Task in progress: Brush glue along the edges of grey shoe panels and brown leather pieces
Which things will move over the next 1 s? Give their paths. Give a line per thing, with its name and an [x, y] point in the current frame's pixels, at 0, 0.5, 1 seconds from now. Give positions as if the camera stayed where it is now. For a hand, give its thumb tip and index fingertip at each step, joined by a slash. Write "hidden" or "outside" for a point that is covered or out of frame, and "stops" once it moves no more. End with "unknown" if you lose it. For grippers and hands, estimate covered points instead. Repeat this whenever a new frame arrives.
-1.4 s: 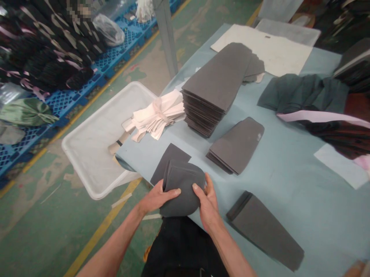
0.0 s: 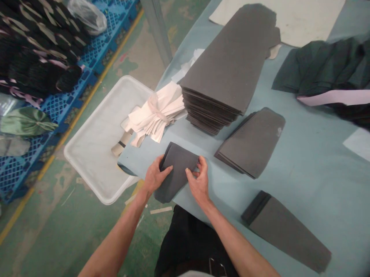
dark grey-green fabric stack: [175, 172] [175, 171] [186, 177]
left hand: [173, 167]/[167, 157] [171, 163]/[161, 154] [205, 193]/[206, 185]
right hand: [188, 169]/[199, 158] [206, 188]/[204, 181] [249, 252]/[245, 250]

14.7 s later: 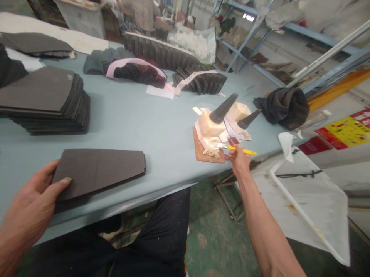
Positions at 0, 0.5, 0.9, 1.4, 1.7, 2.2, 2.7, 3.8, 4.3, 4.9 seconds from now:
thin stack of grey shoe panels: hidden [108, 170] [111, 170] [113, 169] [113, 170] [112, 171] [108, 173] [110, 174] [112, 181] [103, 179]
yellow-handled glue brush: [238, 149] [242, 153] [220, 156] [176, 162] [159, 172] [141, 154] [98, 124] [103, 143] [96, 147] [68, 131]

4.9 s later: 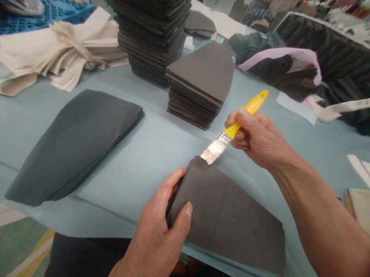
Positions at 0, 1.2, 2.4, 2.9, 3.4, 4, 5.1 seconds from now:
thin stack of grey shoe panels: [228, 215] [222, 212] [220, 215] [222, 215] [222, 216] [222, 214] [223, 209]
yellow-handled glue brush: [235, 128] [232, 136] [224, 136] [230, 137] [227, 131] [236, 136] [256, 144]
left hand: [184, 201]/[182, 171] [188, 202]/[186, 170] [188, 202]/[186, 170] [188, 201]/[186, 170] [188, 202]/[187, 170] [189, 202]/[187, 170] [192, 197]/[178, 165]
right hand: [236, 106]/[229, 128] [228, 122]/[231, 130] [211, 127]/[222, 132] [221, 128]/[227, 134] [212, 119]/[221, 128] [221, 124]/[229, 135] [240, 128]/[246, 146]

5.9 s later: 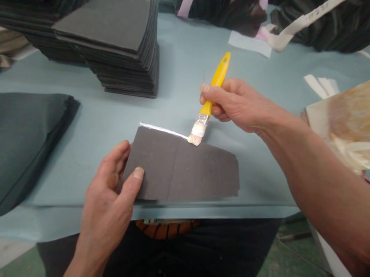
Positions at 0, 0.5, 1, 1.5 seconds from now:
thin stack of grey shoe panels: [182, 166] [180, 165] [176, 163] [174, 162]
yellow-handled glue brush: [210, 99] [224, 103] [241, 107] [257, 116]
right hand: [195, 88]/[203, 106] [208, 93]/[215, 110] [223, 97]/[233, 114] [242, 105]/[248, 121]

